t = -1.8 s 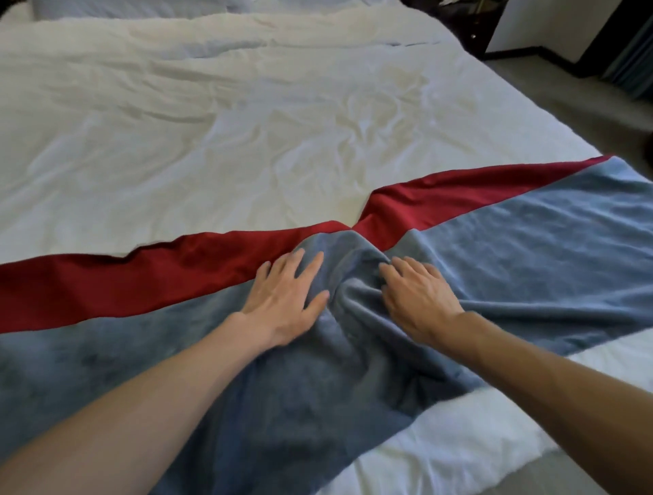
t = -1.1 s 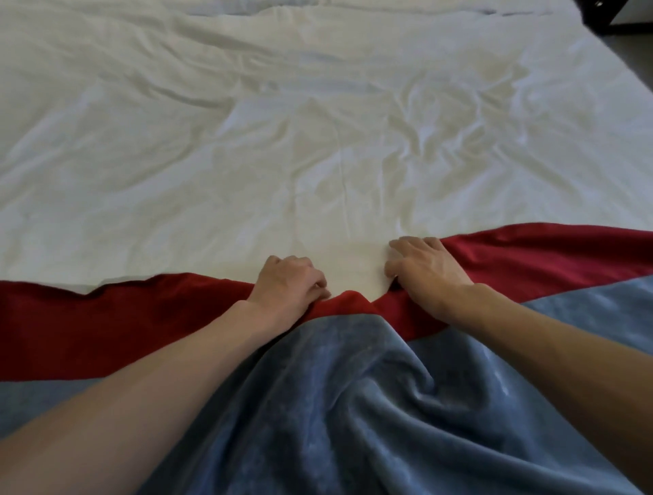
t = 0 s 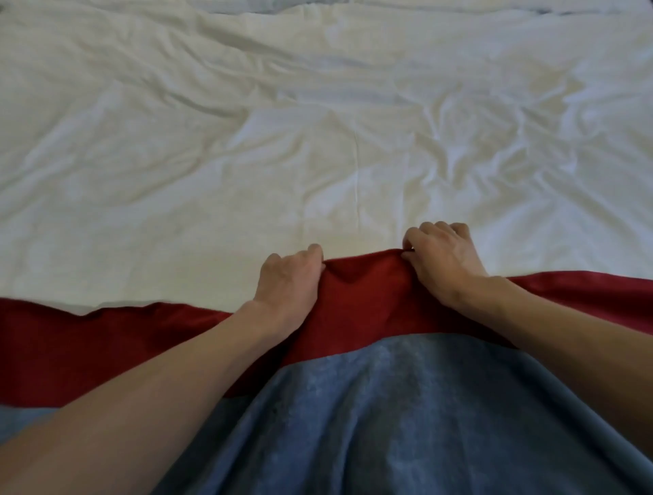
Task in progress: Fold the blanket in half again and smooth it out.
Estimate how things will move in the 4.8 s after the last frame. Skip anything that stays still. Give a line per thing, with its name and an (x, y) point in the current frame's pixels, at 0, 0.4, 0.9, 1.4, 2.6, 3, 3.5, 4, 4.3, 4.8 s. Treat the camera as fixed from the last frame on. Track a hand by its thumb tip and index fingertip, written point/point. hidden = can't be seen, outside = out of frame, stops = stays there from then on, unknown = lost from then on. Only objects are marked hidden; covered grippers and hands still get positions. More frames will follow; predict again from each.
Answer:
blue-grey blanket with red border: (367, 393) (362, 394) (344, 394) (337, 401) (403, 410) (406, 407) (408, 427) (422, 427) stops
left hand: (320, 257)/(315, 262) (320, 276)/(316, 268) (266, 263)/(265, 268) (292, 298)/(289, 274) outside outside outside outside outside outside
right hand: (405, 246)/(409, 247) (438, 261)/(433, 257) (358, 264)/(363, 262) (351, 301)/(359, 280) outside outside outside outside outside outside

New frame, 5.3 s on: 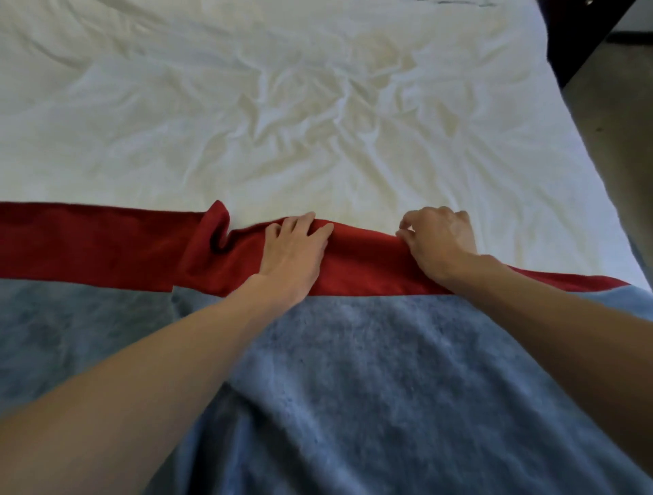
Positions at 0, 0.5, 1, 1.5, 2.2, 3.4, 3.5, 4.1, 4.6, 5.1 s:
blue-grey blanket with red border: (326, 357) (335, 347) (365, 341) (368, 334) (409, 412) (325, 345) (330, 346) (329, 333) (321, 335) (321, 335)
left hand: (321, 238)/(328, 218) (337, 217)/(333, 221) (411, 215)/(405, 215) (396, 211)/(391, 217) (460, 313)/(455, 290) outside outside outside outside outside
right hand: (402, 225)/(406, 229) (415, 239)/(408, 241) (479, 247)/(480, 238) (482, 233)/(475, 233) (507, 339)/(504, 301) outside outside outside outside outside

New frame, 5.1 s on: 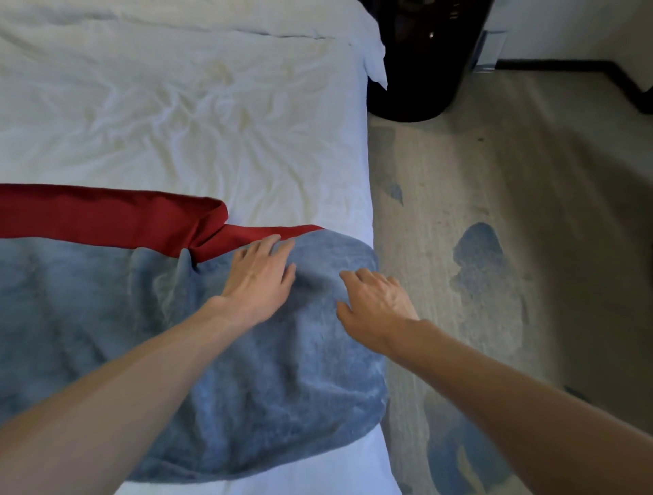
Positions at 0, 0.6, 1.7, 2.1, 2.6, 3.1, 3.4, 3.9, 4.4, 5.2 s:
blue-grey blanket with red border: (158, 296) (244, 332) (253, 312) (256, 312) (263, 297) (266, 299) (266, 295) (267, 287) (267, 280) (161, 303)
left hand: (290, 262)/(288, 236) (277, 236)/(275, 228) (326, 200)/(313, 205) (324, 228)/(322, 213) (334, 178)/(332, 177) (323, 194)/(341, 191) (331, 189)/(330, 190) (320, 187)/(328, 188) (320, 182)/(322, 178) (309, 230)/(299, 214)
right hand: (341, 297)/(343, 278) (304, 233)/(303, 233) (367, 210)/(370, 207) (350, 233)/(360, 240) (351, 194)/(361, 199) (351, 220)/(349, 210) (351, 222)/(350, 220) (373, 223)/(370, 218) (395, 204)/(390, 201) (337, 231)/(325, 218)

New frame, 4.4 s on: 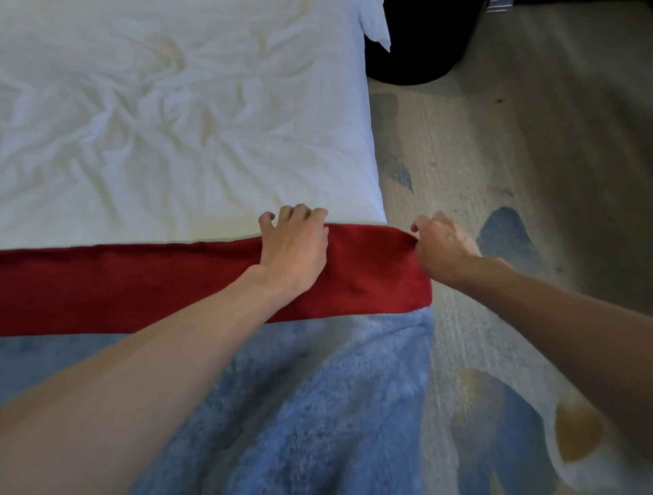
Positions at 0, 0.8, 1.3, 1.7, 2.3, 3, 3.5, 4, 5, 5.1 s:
blue-grey blanket with red border: (260, 367) (107, 451) (107, 451) (107, 451) (214, 465) outside outside stops
left hand: (320, 225)/(321, 214) (309, 295)/(293, 269) (283, 401)/(263, 377) outside outside outside outside outside outside outside
right hand: (424, 241)/(415, 232) (349, 296)/(330, 275) (316, 393)/(294, 366) outside outside outside/(370, 491) (383, 466)/(345, 447) (375, 494)/(340, 461) outside outside

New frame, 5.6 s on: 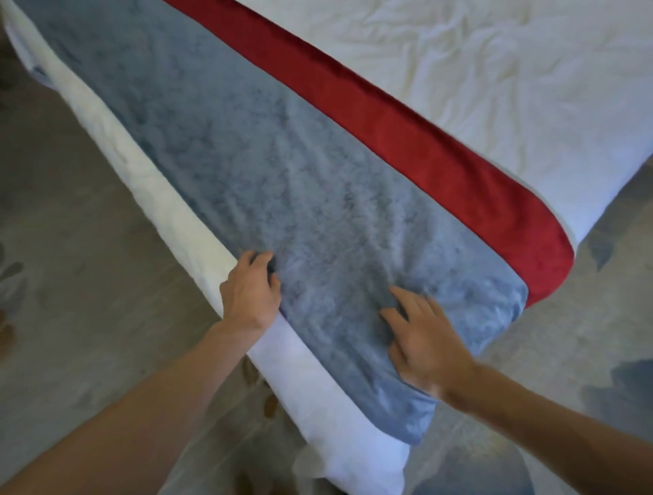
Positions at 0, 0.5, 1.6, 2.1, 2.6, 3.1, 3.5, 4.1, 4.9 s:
blue-grey blanket with red border: (286, 163) (230, 139) (197, 107) (190, 97) (170, 93) (149, 67) (144, 52) (154, 51) (148, 40)
left hand: (272, 270)/(268, 250) (243, 243)/(218, 226) (190, 190)/(178, 191) (167, 162)/(159, 167) (147, 153)/(148, 158) (128, 117)/(129, 127) (120, 118)/(115, 124) (106, 93)/(102, 100) (94, 75)/(101, 71)
right hand: (403, 361)/(392, 322) (255, 286)/(269, 261) (222, 208)/(233, 194) (195, 176)/(211, 169) (159, 162)/(169, 148) (133, 131)/(143, 121) (130, 107)/(145, 113) (130, 107)/(135, 99) (91, 81)/(107, 88)

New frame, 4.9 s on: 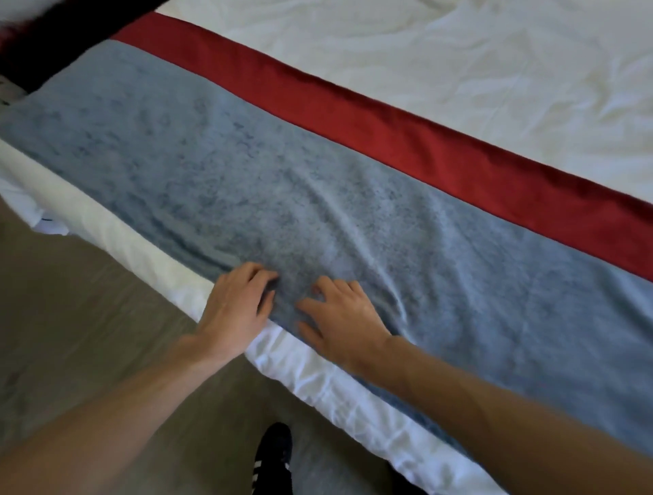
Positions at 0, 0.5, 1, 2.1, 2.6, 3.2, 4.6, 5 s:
blue-grey blanket with red border: (372, 225) (349, 230) (353, 238) (321, 210) (324, 212) (317, 218) stops
left hand: (272, 291)/(274, 276) (256, 307)/(260, 301) (253, 310)/(254, 304) (184, 266)/(188, 257) (177, 262)/(182, 243) (259, 164)/(273, 135) (313, 87)/(313, 60) (295, 82)/(300, 61)
right hand: (299, 320)/(306, 310) (293, 330)/(284, 310) (296, 338)/(291, 333) (216, 298)/(216, 283) (189, 271)/(209, 269) (288, 193)/(303, 186) (328, 97)/(354, 86) (326, 100)/(354, 86)

